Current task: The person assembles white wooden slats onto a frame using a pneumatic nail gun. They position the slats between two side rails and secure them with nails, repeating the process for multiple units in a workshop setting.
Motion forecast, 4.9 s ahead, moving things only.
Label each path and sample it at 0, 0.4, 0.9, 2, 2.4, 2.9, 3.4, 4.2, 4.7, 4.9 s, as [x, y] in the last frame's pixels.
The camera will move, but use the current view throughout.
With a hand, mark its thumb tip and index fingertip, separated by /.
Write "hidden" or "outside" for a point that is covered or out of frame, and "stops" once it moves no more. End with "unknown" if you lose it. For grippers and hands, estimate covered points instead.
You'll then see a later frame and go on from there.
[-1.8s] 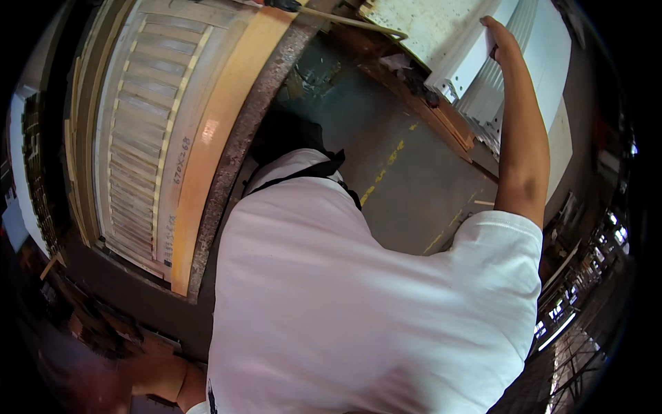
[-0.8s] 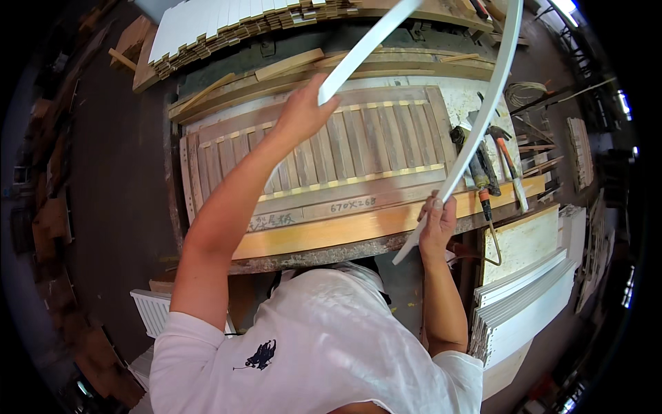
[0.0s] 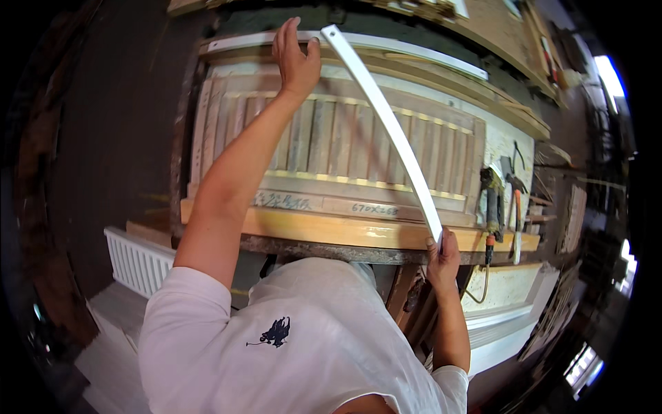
straight white rail: [397, 135] [362, 195] [345, 195] stops
bundle of white slats: hidden hidden hidden [409, 120] [430, 152] [424, 144] [422, 144] [393, 144] [376, 140] [369, 140]
left hand: [316, 41]/[298, 19] [342, 205]/[343, 187] [310, 194]/[314, 186] [419, 150]/[405, 143] [441, 167]/[436, 167] [433, 160]/[420, 143] [429, 156]/[413, 143] [399, 153]/[385, 140] [381, 153]/[373, 135] [375, 151]/[360, 124]
right hand: [431, 239]/[439, 229] [406, 211]/[404, 196] [448, 81]/[453, 77] [399, 178]/[418, 167] [454, 183]/[450, 183] [445, 175]/[454, 161] [439, 182]/[442, 171] [412, 178]/[417, 160] [391, 186]/[398, 164] [384, 187]/[391, 166]

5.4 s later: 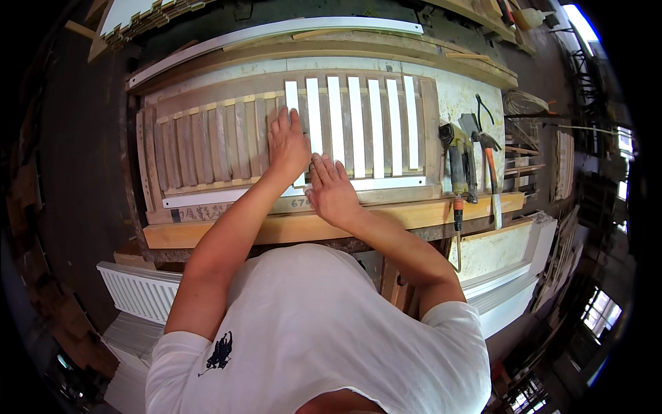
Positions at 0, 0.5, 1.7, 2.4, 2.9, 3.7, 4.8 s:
bundle of white slats: hidden hidden [286, 130] [254, 121] [233, 124] [199, 135] [169, 147]
left hand: [304, 138]/[292, 112] [302, 141]/[294, 115] [300, 149]/[293, 140] [254, 144]/[242, 131] [239, 143]/[223, 131] [207, 145]/[193, 136] [175, 154]/[164, 146]
right hand: [309, 191]/[315, 166] [315, 164]/[320, 159] [290, 190]/[305, 176] [279, 154]/[280, 131] [258, 162]/[257, 143] [225, 186]/[221, 156] unknown

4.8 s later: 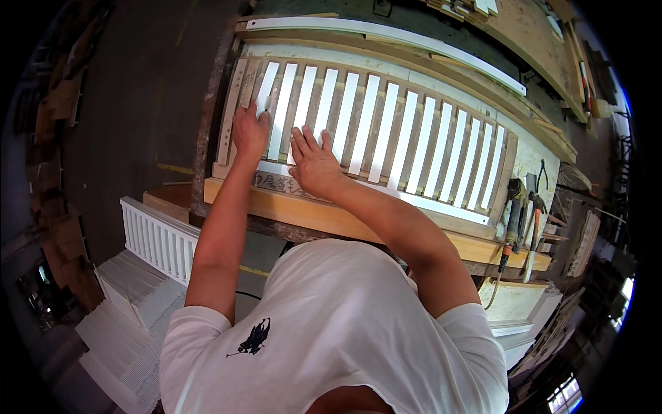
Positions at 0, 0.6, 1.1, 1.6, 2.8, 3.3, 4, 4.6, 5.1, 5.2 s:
curved white rail: [401, 35] [401, 35] [401, 35] [401, 35] [402, 79] [398, 86] [389, 85] [394, 80] stops
left hand: [265, 115]/[255, 102] [268, 131]/[265, 115] [336, 149]/[329, 117] [330, 157]/[323, 125] [263, 63]/[268, 46] [257, 66]/[264, 56] [329, 79]/[322, 59] [383, 148]/[377, 113] stops

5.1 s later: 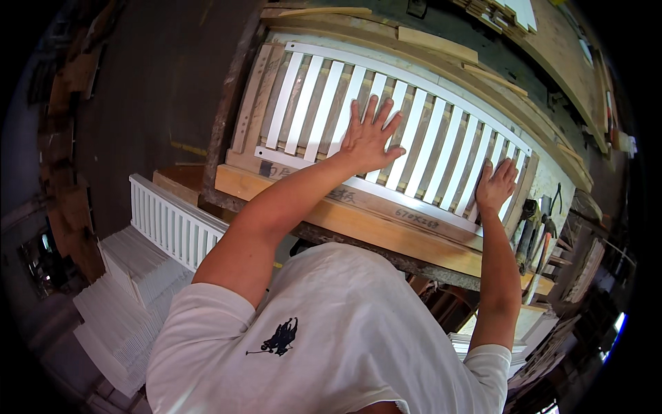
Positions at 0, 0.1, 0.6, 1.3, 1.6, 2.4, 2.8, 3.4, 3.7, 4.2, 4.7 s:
pneumatic nail gun: [530, 230] [530, 230] [530, 230] [530, 230] [530, 230] [536, 240] [494, 216] [489, 215] [500, 230] [489, 279] [488, 286]
right hand: [488, 164]/[509, 159] [488, 164]/[510, 158] [489, 164]/[510, 159] [484, 161]/[507, 157] [494, 174]/[501, 169] [540, 233]/[538, 225] [508, 227]/[505, 202] [502, 225]/[499, 202] [513, 240]/[512, 221] [499, 292]/[505, 276] [498, 301]/[503, 284]

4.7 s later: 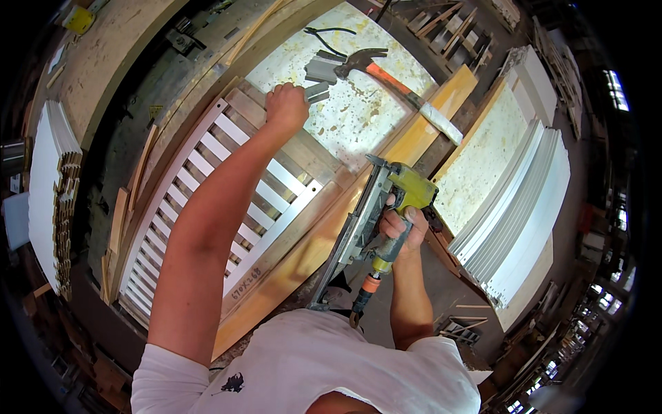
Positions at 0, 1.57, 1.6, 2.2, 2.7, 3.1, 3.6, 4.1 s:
pneumatic nail gun: [385, 212] [313, 200] [310, 200] [295, 190] [267, 117] [259, 115] [254, 118] [238, 133]
left hand: [306, 103]/[300, 96] [283, 338]/[280, 322] [290, 349]/[288, 337] [285, 222]/[259, 193] [270, 141]/[260, 130] [263, 136]/[254, 129] [259, 136]/[252, 134] [249, 154]/[243, 148]
right hand: [412, 209]/[395, 188] [335, 190]/[309, 176] [332, 189]/[306, 174] [281, 193]/[274, 186] [240, 127]/[243, 125] [233, 125]/[237, 124] [228, 127]/[233, 133] [212, 145]/[219, 151]

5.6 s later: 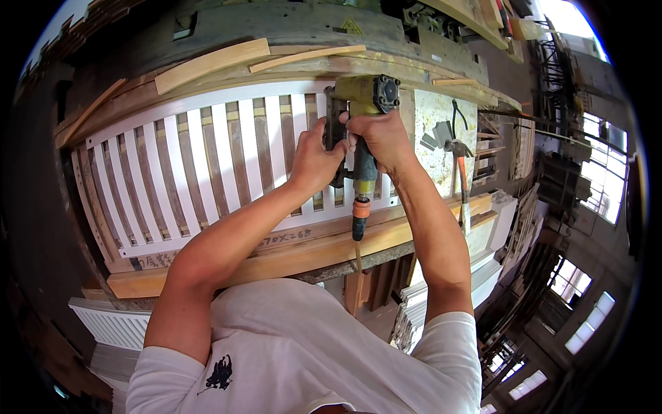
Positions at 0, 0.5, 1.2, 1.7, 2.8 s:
pneumatic nail gun: [360, 122] [340, 123] [313, 122] [293, 121] [261, 123]
left hand: [346, 139]/[341, 130] [328, 141]/[324, 129] [306, 142]/[299, 125] [288, 145]/[280, 127] [261, 145]/[253, 126]
right hand: [349, 125]/[343, 118] [326, 127]/[321, 119] [293, 122]/[295, 127] [275, 129]/[270, 125] [237, 129]/[240, 137]

